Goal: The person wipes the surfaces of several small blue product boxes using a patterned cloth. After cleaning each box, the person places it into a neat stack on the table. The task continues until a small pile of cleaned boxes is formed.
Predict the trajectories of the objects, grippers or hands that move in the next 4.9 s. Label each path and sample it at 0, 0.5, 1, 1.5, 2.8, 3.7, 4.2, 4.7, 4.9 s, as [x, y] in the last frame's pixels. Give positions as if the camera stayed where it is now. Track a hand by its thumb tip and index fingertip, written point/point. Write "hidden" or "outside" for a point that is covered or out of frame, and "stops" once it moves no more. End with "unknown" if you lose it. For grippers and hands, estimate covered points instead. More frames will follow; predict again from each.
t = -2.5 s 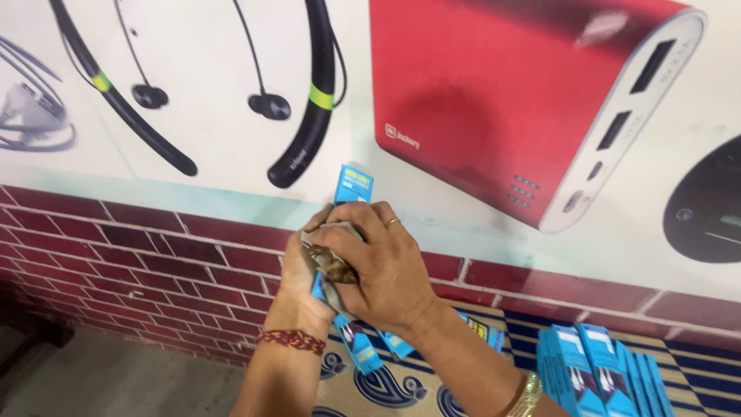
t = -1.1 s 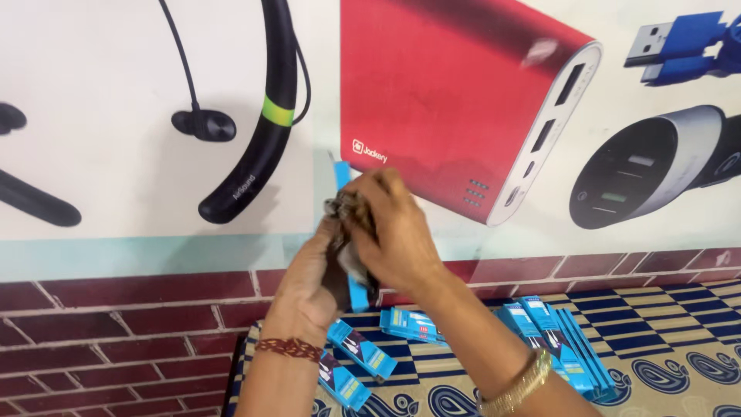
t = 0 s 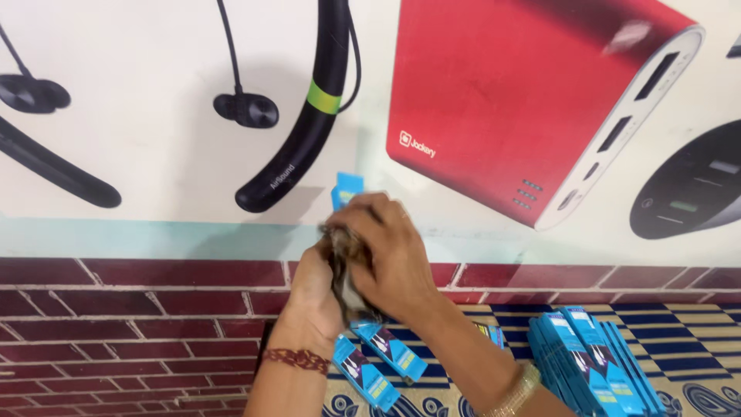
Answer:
patterned cloth: [350, 269] [358, 256] [449, 285] [448, 257] [445, 320] [471, 365] stops
blue USB cable box: [346, 220] [363, 226] [389, 262] [411, 293] [406, 283] [450, 264] [456, 297] [447, 301] [450, 301]
left hand: [333, 234]/[361, 222] [327, 204]/[358, 203] [373, 224]/[377, 228] [387, 269]/[394, 236] [381, 253]/[360, 241] [404, 260]/[386, 245] [399, 269]/[388, 260] [393, 277]/[388, 274] [387, 283]/[385, 278]
right hand: [360, 246]/[338, 214] [362, 235]/[347, 204] [443, 275]/[417, 241] [418, 247]/[405, 218] [431, 308]/[410, 280] [442, 301]/[433, 245] [459, 315]/[447, 283] [454, 328]/[442, 287] [452, 321]/[444, 278]

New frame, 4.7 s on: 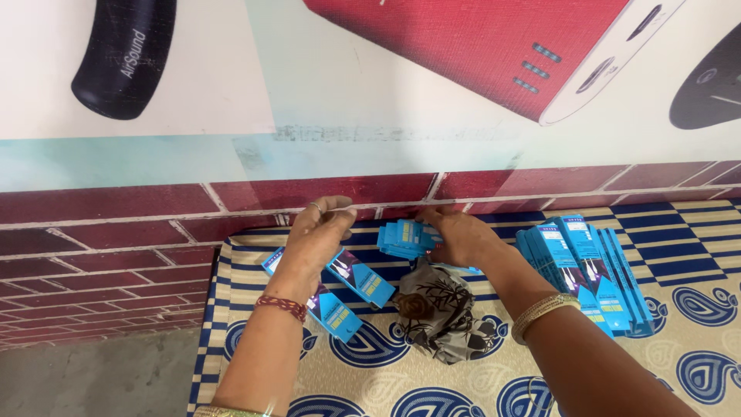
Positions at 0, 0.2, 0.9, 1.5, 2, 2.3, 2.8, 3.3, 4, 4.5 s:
patterned cloth: [438, 313] [438, 313] [438, 313] [438, 313] [454, 330] [443, 311] [340, 246] [179, 245] [192, 274] [171, 300]
blue USB cable box: [417, 237] [418, 241] [441, 280] stops
blue USB cable box: [359, 277] [359, 277] [335, 251] [356, 235] [333, 217] [315, 229] [321, 220] [271, 219] [257, 202] [256, 208]
left hand: [354, 208]/[352, 203] [348, 216]/[348, 209] [305, 250]/[302, 227] [339, 257]/[333, 239] [343, 246]/[335, 256] [314, 232]/[332, 247] [300, 227]/[338, 226] [249, 198]/[291, 181] [240, 200]/[269, 190] [232, 198]/[253, 192]
right hand: [433, 261]/[422, 215] [431, 254]/[424, 205] [359, 280]/[357, 243] [378, 217]/[369, 203] [412, 315]/[413, 282] [445, 305]/[430, 276] [365, 214]/[377, 175] [248, 234]/[245, 195] [254, 268]/[252, 232] [252, 307]/[215, 271]

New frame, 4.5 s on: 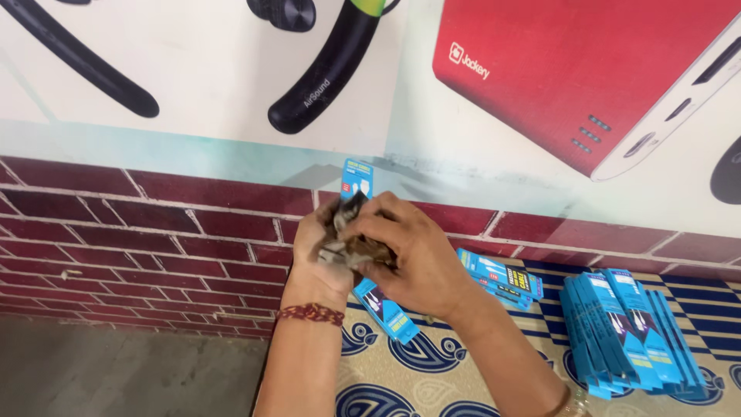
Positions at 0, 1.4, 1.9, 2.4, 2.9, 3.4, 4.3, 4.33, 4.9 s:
patterned cloth: [351, 237] [348, 237] [390, 212] [418, 181] [390, 216] [394, 230] [396, 258] [402, 257] [410, 215]
blue USB cable box: [355, 208] [341, 195] [348, 180] [373, 191] [343, 175] [360, 182] [322, 190] [323, 188] [366, 199]
left hand: [334, 201]/[353, 197] [331, 198]/[349, 189] [338, 168]/[355, 165] [349, 178]/[374, 175] [324, 166]/[348, 159] [335, 175]/[356, 172] [303, 175]/[328, 171] [306, 173]/[331, 171] [374, 185]/[378, 181]
right hand: [359, 274]/[345, 239] [359, 266]/[349, 237] [381, 222]/[366, 187] [385, 197]/[379, 165] [353, 218]/[351, 188] [367, 242]/[354, 212] [348, 267]/[338, 213] [347, 261]/[338, 205] [368, 224]/[369, 187]

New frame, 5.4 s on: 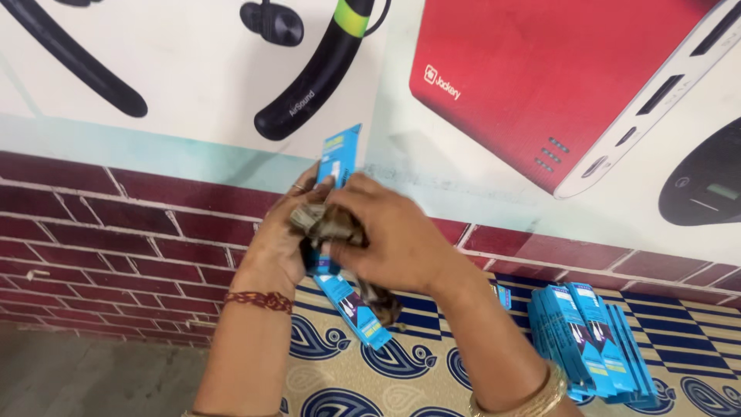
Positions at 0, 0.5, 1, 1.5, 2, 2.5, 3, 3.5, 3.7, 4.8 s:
patterned cloth: [336, 234] [359, 199] [362, 200] [367, 218] [361, 250] [339, 247] [433, 163] [379, 208] [375, 202] [377, 251]
blue USB cable box: [332, 191] [342, 224] [329, 221] [344, 234] [339, 228] [335, 227] [328, 243] [327, 255] [327, 258] [330, 203]
left hand: [325, 183]/[334, 163] [320, 207]/[343, 200] [321, 178]/[336, 187] [338, 199]/[357, 197] [319, 189]/[344, 187] [293, 173]/[340, 179] [335, 207]/[345, 200] [346, 217]/[339, 200] [350, 222]/[345, 204] [308, 167]/[311, 159]
right hand: [337, 255]/[331, 213] [356, 223]/[352, 183] [351, 207]/[358, 165] [346, 225]/[349, 191] [350, 273]/[329, 236] [335, 270]/[328, 241] [417, 146]/[433, 127] [380, 221]/[354, 180] [384, 208]/[357, 175] [370, 245]/[358, 221]

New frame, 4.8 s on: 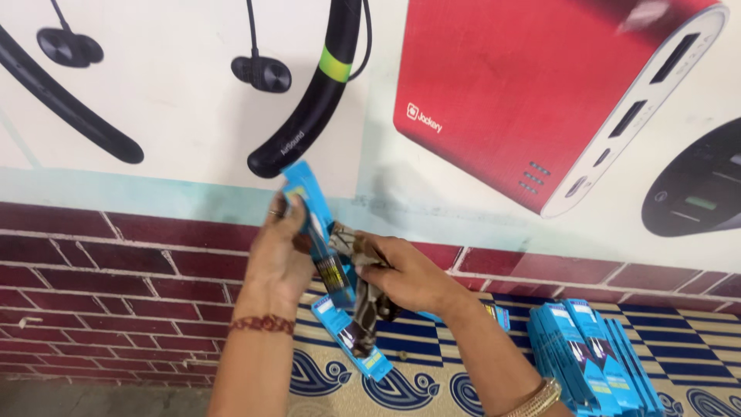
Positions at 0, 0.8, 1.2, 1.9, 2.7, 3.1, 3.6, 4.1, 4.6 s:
patterned cloth: [365, 278] [423, 333] [423, 333] [446, 331] [448, 348] [448, 348] [448, 348] [448, 348] [448, 384]
blue USB cable box: [320, 234] [355, 258] [412, 234] [455, 291] [451, 281] [439, 285] [462, 300] stops
blue USB cable box: [350, 338] [350, 338] [350, 338] [350, 338] [350, 338] [350, 338] [349, 321] [358, 307] [360, 291]
left hand: [297, 201]/[300, 193] [335, 235]/[326, 223] [393, 235]/[376, 229] [424, 305]/[406, 260] [415, 301]/[412, 294] [367, 285]/[365, 281] [327, 301]/[326, 296] [342, 335]/[342, 300] [351, 304]/[347, 296]
right hand: [360, 272]/[348, 249] [388, 294]/[383, 261] [416, 283]/[415, 228] [439, 313]/[435, 274] [461, 302]/[446, 266] [442, 310]/[437, 270] [345, 351]/[352, 310] [369, 317]/[367, 281] [427, 350]/[429, 323]

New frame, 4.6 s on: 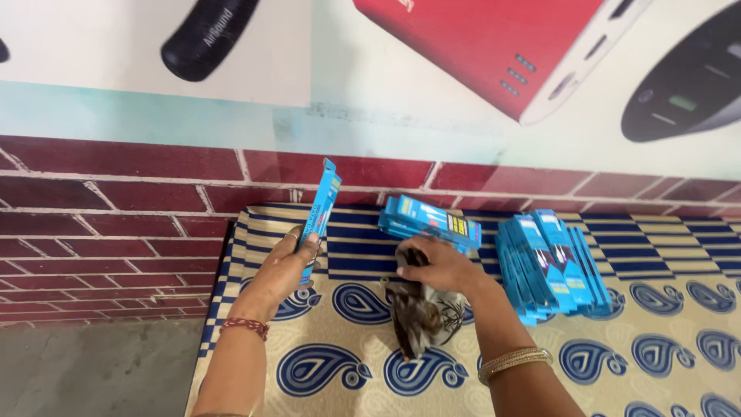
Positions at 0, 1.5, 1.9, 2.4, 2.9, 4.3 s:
patterned cloth: [423, 307] [341, 231] [362, 199] [316, 167] [297, 173] [276, 241]
blue USB cable box: [321, 218] [293, 179] [312, 200] [333, 228] [302, 228] [251, 192]
left hand: [316, 235]/[312, 227] [328, 222]/[321, 202] [294, 198]/[317, 194] [324, 205]/[350, 197] [295, 210]/[324, 196] [255, 196]/[281, 191]
right hand: [400, 275]/[401, 249] [357, 243]/[356, 160] [373, 213]/[355, 180] [335, 197]/[307, 150] [320, 200]/[307, 159] [310, 264]/[284, 230]

